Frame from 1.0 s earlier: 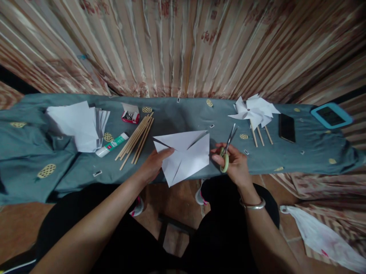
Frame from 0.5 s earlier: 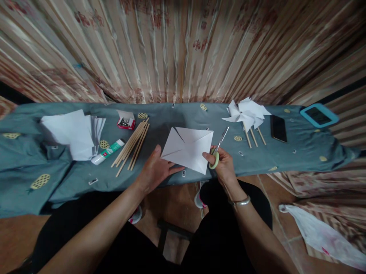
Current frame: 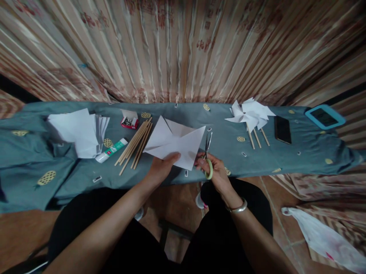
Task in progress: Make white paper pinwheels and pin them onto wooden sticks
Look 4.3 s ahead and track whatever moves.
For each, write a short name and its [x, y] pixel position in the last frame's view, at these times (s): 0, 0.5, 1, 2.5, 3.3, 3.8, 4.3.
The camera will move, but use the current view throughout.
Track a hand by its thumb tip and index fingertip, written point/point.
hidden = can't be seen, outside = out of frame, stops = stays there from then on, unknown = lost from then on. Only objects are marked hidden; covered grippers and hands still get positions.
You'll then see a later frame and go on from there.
white paper square with diagonal slits: [176, 142] [169, 132] [172, 134] [171, 135] [174, 135] stops
green-handled scissors: [206, 158] [193, 175] stops
left hand: [181, 154]/[177, 146] [174, 146]/[170, 142] [178, 148]/[173, 143] [177, 147]/[171, 137] [178, 150]/[174, 145] [178, 151]/[174, 146] [180, 152]/[177, 148]
right hand: [196, 160]/[195, 160] [187, 185]/[183, 182] [186, 183]/[184, 182] stops

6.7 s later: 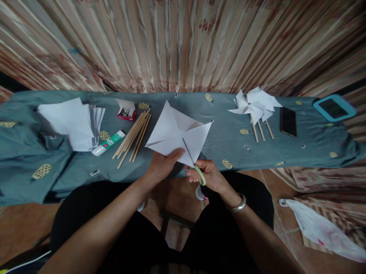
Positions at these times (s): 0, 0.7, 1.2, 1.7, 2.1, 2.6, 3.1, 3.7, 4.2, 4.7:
white paper square with diagonal slits: [178, 133] [167, 131] [182, 144] stops
green-handled scissors: [194, 164] [212, 171] [224, 139] stops
green and white glue stick: [110, 142] [110, 142] [110, 142] [110, 142] [109, 144] [104, 139] [177, 160] [201, 141] [201, 140] [195, 135]
white glue stick cap: [97, 151] [97, 151] [97, 151] [97, 151] [114, 155] [137, 161] [162, 168] [110, 139] stops
left hand: [184, 150]/[179, 145] [176, 144]/[170, 133] [180, 153]/[176, 141] [164, 163]/[172, 153] [110, 151]/[108, 139] [97, 150]/[97, 142] [171, 170]/[171, 162] [116, 139]/[115, 133] [169, 160]/[175, 147] [183, 167]/[186, 153]
right hand: [184, 178]/[186, 173] [204, 182]/[207, 175] [226, 144]/[232, 135] [226, 142]/[230, 135] [224, 143]/[228, 137] [229, 139]/[234, 132] [179, 161]/[175, 152] [206, 135]/[202, 137] [204, 133]/[202, 137] [190, 135]/[191, 134]

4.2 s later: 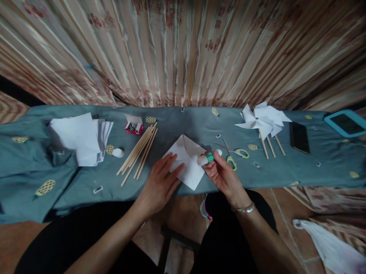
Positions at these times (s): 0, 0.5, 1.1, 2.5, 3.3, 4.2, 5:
green and white glue stick: [210, 158] [203, 152] [198, 153] [195, 156] [197, 158] [213, 149] [192, 161]
white glue stick cap: [118, 153] [118, 153] [118, 153] [118, 153] [118, 153] [118, 153] [134, 158]
left hand: [175, 179]/[182, 165] [189, 185]/[193, 170] [190, 186]/[193, 170] [190, 186]/[194, 169] [190, 186]/[193, 169] [185, 181]/[187, 160] [136, 160]/[134, 152]
right hand: [213, 152]/[211, 155] [198, 152]/[199, 150] [192, 156]/[193, 152] [188, 160]/[189, 156] [190, 162]/[190, 157] [212, 148]/[212, 146] [194, 162]/[191, 156]

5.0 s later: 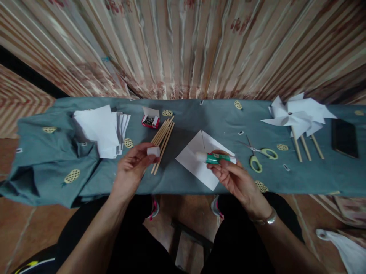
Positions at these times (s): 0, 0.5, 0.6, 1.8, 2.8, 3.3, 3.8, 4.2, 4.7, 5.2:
green and white glue stick: [216, 159] [207, 165] [205, 164] [138, 147] stops
white glue stick cap: [153, 152] [181, 164] [181, 164] [126, 155] [130, 157] stops
left hand: [156, 155]/[153, 146] [185, 169]/[181, 159] [185, 169]/[181, 160] [136, 155]/[132, 147] [201, 179]/[203, 175] [201, 172]/[202, 172] [199, 169]/[200, 172] stops
right hand: [219, 161]/[214, 153] [212, 166]/[208, 159] [210, 167]/[207, 159] [226, 172]/[220, 166] [219, 187]/[213, 170] [220, 176]/[216, 171] [218, 177]/[209, 163] [217, 176]/[207, 164] [216, 175]/[207, 164] [215, 174]/[205, 162]

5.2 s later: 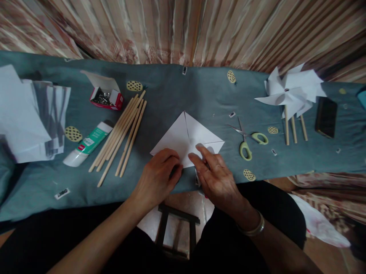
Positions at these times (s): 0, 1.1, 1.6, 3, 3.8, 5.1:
left hand: [180, 164]/[181, 169] [184, 169]/[188, 161] [180, 166]/[186, 162] [186, 181]/[186, 178] [185, 182]/[190, 176] [184, 181]/[189, 176]
right hand: [200, 169]/[188, 156] [196, 161]/[185, 151] [213, 138]/[209, 123] [197, 166]/[196, 167] [193, 160]/[191, 162] [188, 167]/[176, 157]

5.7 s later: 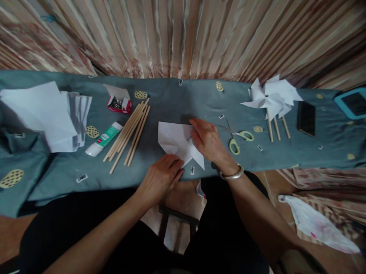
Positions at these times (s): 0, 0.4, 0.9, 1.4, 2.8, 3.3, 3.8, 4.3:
left hand: [182, 169]/[184, 166] [172, 161]/[178, 158] [188, 169]/[189, 162] [183, 165]/[183, 164] [181, 169]/[180, 170] [182, 171]/[189, 162] stops
right hand: [194, 133]/[187, 122] [208, 138]/[205, 132] [206, 150]/[202, 139] [209, 154]/[196, 147] [194, 150]/[193, 149] [188, 152]/[187, 149] [185, 151]/[182, 147] [188, 160]/[179, 155]

